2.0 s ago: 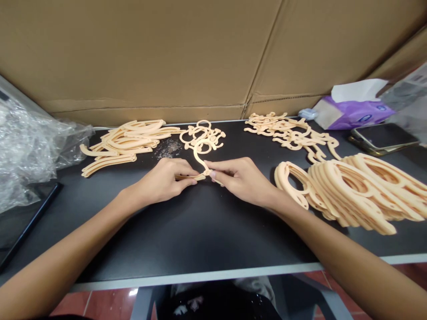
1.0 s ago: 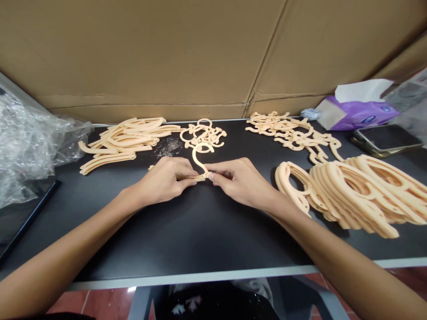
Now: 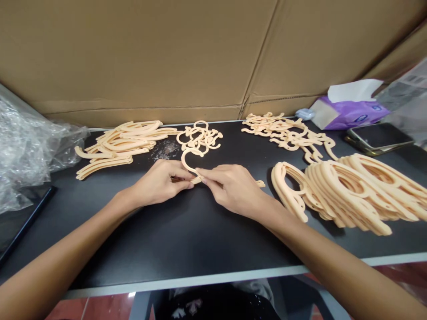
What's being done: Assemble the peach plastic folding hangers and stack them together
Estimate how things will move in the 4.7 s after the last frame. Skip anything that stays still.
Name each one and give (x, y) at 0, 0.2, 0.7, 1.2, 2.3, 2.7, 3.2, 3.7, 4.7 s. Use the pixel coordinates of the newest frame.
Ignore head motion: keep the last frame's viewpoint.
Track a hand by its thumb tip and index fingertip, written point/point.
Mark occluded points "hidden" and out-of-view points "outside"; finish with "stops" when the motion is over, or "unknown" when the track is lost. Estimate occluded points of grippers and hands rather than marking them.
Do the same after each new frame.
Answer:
peach plastic folding hanger: (199, 177) (200, 174) (201, 167) (200, 174) (198, 178) stops
left hand: (193, 182)/(198, 186) (194, 181)/(197, 183) (194, 174)/(191, 174) (195, 181)/(192, 185) (191, 237)/(196, 216) (195, 267)/(197, 223) stops
right hand: (205, 179)/(193, 178) (205, 176)/(194, 174) (207, 172)/(198, 161) (207, 179)/(199, 179) (211, 206)/(205, 198) (216, 263)/(216, 212) (214, 264)/(215, 213) unknown

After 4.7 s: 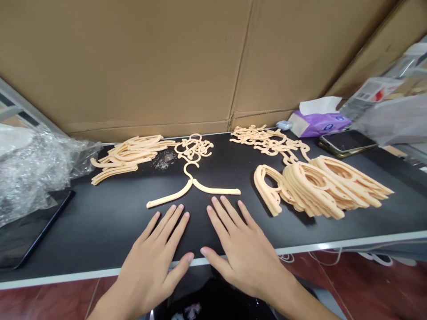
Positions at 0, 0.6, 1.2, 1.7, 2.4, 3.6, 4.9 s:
peach plastic folding hanger: (192, 180) (192, 180) (192, 180) (192, 180) (192, 180) (164, 182) (166, 189)
long curved peach hanger arm: (114, 172) (114, 173) (121, 181) (122, 177) stops
small notched peach hanger extension: hidden hidden hidden hidden (273, 149) (213, 172) (219, 192)
left hand: (189, 255)/(191, 215) (119, 179)/(121, 170) (134, 181)/(134, 182) (131, 180)/(136, 174) (136, 181)/(139, 172) (204, 187)/(207, 191) (204, 191)/(208, 196)
right hand: (204, 249)/(206, 208) (205, 249)/(206, 209) (204, 250)/(206, 209) (239, 239)/(228, 225) (274, 151)/(271, 154) (215, 172)/(215, 179) (217, 188)/(222, 199)

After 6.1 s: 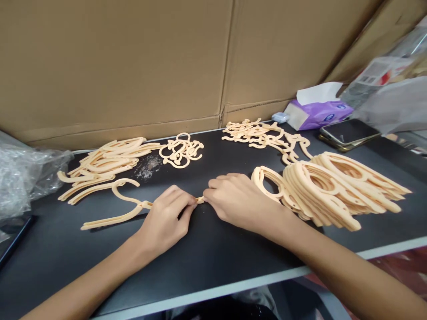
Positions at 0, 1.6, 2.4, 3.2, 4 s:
peach plastic folding hanger: (144, 204) (146, 205) (153, 206) (151, 217) (158, 188)
small notched peach hanger extension: (204, 199) (223, 195) (221, 191) (209, 212) (228, 177)
small notched peach hanger extension: hidden hidden (241, 117) (179, 175) (139, 150)
left hand: (194, 202)/(197, 210) (194, 203)/(195, 209) (198, 206)/(196, 211) (181, 186)/(169, 174) (135, 160)/(139, 155)

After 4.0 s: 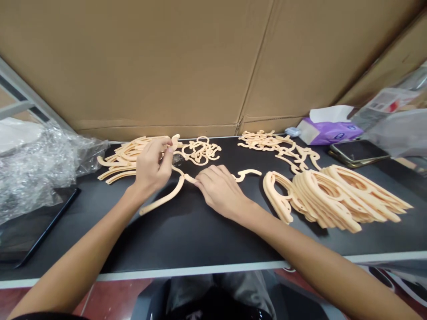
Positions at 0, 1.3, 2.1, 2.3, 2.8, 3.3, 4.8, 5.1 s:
peach plastic folding hanger: (184, 176) (221, 151) (215, 155) (215, 156) (216, 158) (217, 157) (218, 154) (218, 153)
small notched peach hanger extension: (244, 174) (265, 150) (254, 151) (249, 149) (249, 149) (249, 148) (264, 155) (263, 153)
small notched peach hanger extension: (174, 142) (188, 169) (176, 182) (177, 184) (178, 184) (178, 185) (183, 183) (181, 182)
left hand: (170, 150)/(173, 146) (198, 175)/(184, 176) (180, 184)/(180, 188) (180, 185)/(183, 189) (181, 185)/(185, 185) (181, 185)/(185, 186) (179, 182)/(183, 185) (178, 181)/(182, 182)
right hand: (197, 182)/(198, 184) (200, 162)/(201, 166) stops

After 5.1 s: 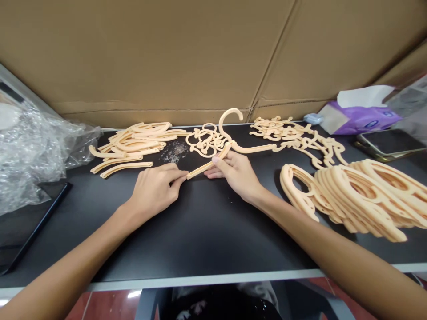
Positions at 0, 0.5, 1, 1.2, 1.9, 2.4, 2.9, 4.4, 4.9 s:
peach plastic folding hanger: (232, 144) (239, 145) (247, 147) (235, 152) (222, 156) (193, 137) (201, 143) (207, 138) (205, 138)
small notched peach hanger extension: (290, 145) (296, 156) (308, 168) (304, 166) (291, 156) (249, 141) (257, 143) (240, 145) (240, 143)
small notched peach hanger extension: (185, 177) (170, 165) (141, 167) (141, 175) (138, 180) hidden hidden (166, 151) (162, 156)
left hand: (182, 176)/(187, 176) (180, 165)/(181, 165) (212, 199)/(218, 188) (197, 167)/(208, 181) (185, 167)/(200, 171) (163, 153)/(174, 155) (168, 156)/(181, 160) (181, 158)/(175, 148) (171, 149)/(169, 154)
right hand: (207, 157)/(211, 161) (212, 151)/(213, 158) (215, 154)/(213, 157) (208, 162)/(203, 166) (203, 163)/(195, 170) (233, 138)/(228, 146) (237, 136)/(235, 143) (242, 135)/(244, 142) (241, 135)/(250, 140)

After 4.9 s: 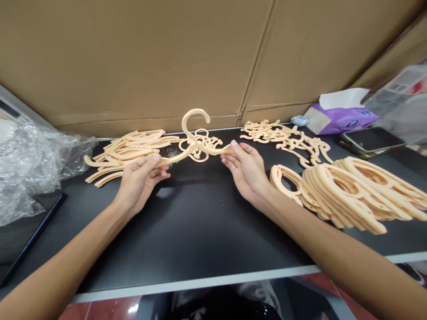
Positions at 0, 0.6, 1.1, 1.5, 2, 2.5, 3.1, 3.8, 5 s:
peach plastic folding hanger: (195, 145) (193, 155) (193, 194) (194, 206) (189, 210) (191, 201) (190, 196) (247, 204) (293, 189)
small notched peach hanger extension: (228, 148) (227, 155) (214, 167) (207, 179) (204, 197) (203, 198) (204, 197) (257, 216) hidden
small notched peach hanger extension: (155, 164) (149, 156) (168, 168) (187, 181) (189, 188) (196, 187) (201, 186) (267, 202) hidden
left hand: (163, 157)/(161, 161) (156, 153)/(156, 159) (173, 163)/(171, 172) (190, 182)/(186, 172) (193, 196)/(188, 184) (194, 223)/(199, 178) (185, 211)/(193, 179) (186, 208)/(194, 178) (188, 209)/(196, 182)
right hand: (229, 140)/(238, 144) (228, 148)/(232, 150) (209, 164)/(213, 160) (196, 184)/(201, 180) (202, 176)/(199, 180) (198, 184)/(192, 183) (197, 202)/(193, 186) (260, 220)/(263, 197) (279, 199)/(274, 189)

